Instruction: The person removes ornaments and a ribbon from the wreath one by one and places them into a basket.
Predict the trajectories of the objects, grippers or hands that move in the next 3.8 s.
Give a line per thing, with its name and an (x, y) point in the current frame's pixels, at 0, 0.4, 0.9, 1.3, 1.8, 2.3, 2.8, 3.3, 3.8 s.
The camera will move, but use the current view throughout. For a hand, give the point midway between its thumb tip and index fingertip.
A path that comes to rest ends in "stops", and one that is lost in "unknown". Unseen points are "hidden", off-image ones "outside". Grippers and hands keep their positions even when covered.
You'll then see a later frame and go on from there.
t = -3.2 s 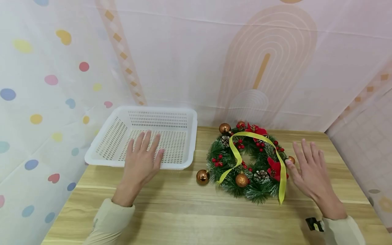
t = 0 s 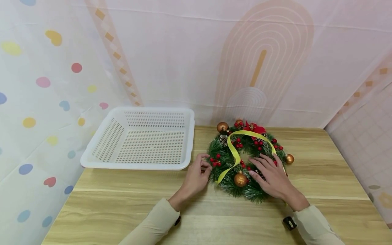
shiny copper ball ornament: hidden hidden hidden hidden hidden hidden (208, 167) (210, 167) (191, 163)
left hand: (202, 161) (200, 161) (200, 161) (201, 161) (204, 159) (203, 158) (208, 158) (211, 159) (189, 142)

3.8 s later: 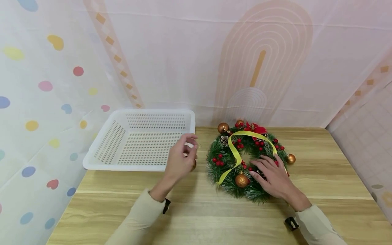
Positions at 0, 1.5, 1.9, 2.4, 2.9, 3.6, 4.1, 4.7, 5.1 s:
shiny copper ball ornament: (192, 163) hidden (178, 146) stops
glittery orange ball ornament: (242, 180) (242, 180) (242, 180) (242, 180) (243, 181) (240, 179) (238, 178) (233, 169) hidden
left hand: (189, 143) (180, 139) (208, 153) (228, 169) (233, 169) (235, 167) (233, 166) (228, 158) (230, 156)

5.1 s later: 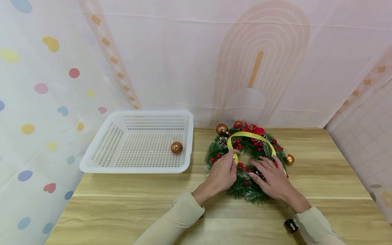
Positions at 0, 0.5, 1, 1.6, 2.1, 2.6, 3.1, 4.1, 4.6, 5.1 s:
left hand: (229, 157) (231, 161) (231, 159) (231, 159) (233, 160) (229, 161) (228, 163) (226, 156) (223, 153) (205, 147)

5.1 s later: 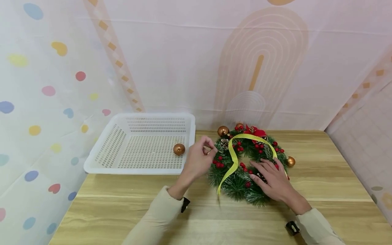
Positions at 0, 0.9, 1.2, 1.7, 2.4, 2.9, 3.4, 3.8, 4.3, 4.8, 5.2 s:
shiny copper ball ornament: (223, 131) (223, 131) (223, 131) (223, 131) (223, 131) (223, 131) (223, 131) (223, 131) (223, 131) (219, 134) (216, 139)
left hand: (206, 149) (162, 145) (158, 145) (159, 144) (181, 142) (187, 140) stops

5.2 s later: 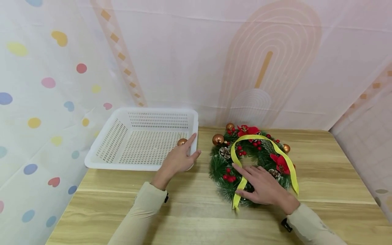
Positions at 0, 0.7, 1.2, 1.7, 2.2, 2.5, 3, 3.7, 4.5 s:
left hand: (190, 141) (191, 137) (191, 137) (191, 137) (195, 129) (199, 124) (200, 123) (214, 131) (225, 140)
right hand: (225, 177) (223, 163) (218, 154) (216, 161) (217, 164) (219, 163) (220, 158) stops

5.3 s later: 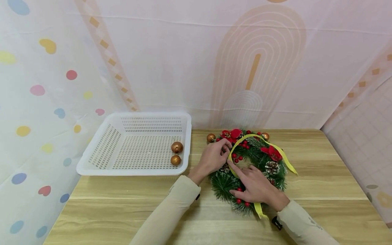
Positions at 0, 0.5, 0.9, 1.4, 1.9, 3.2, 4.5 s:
shiny copper ball ornament: (222, 152) hidden hidden hidden hidden hidden (166, 152)
left hand: (220, 149) (221, 151) (217, 151) (222, 151) (227, 150) (214, 142) (168, 139)

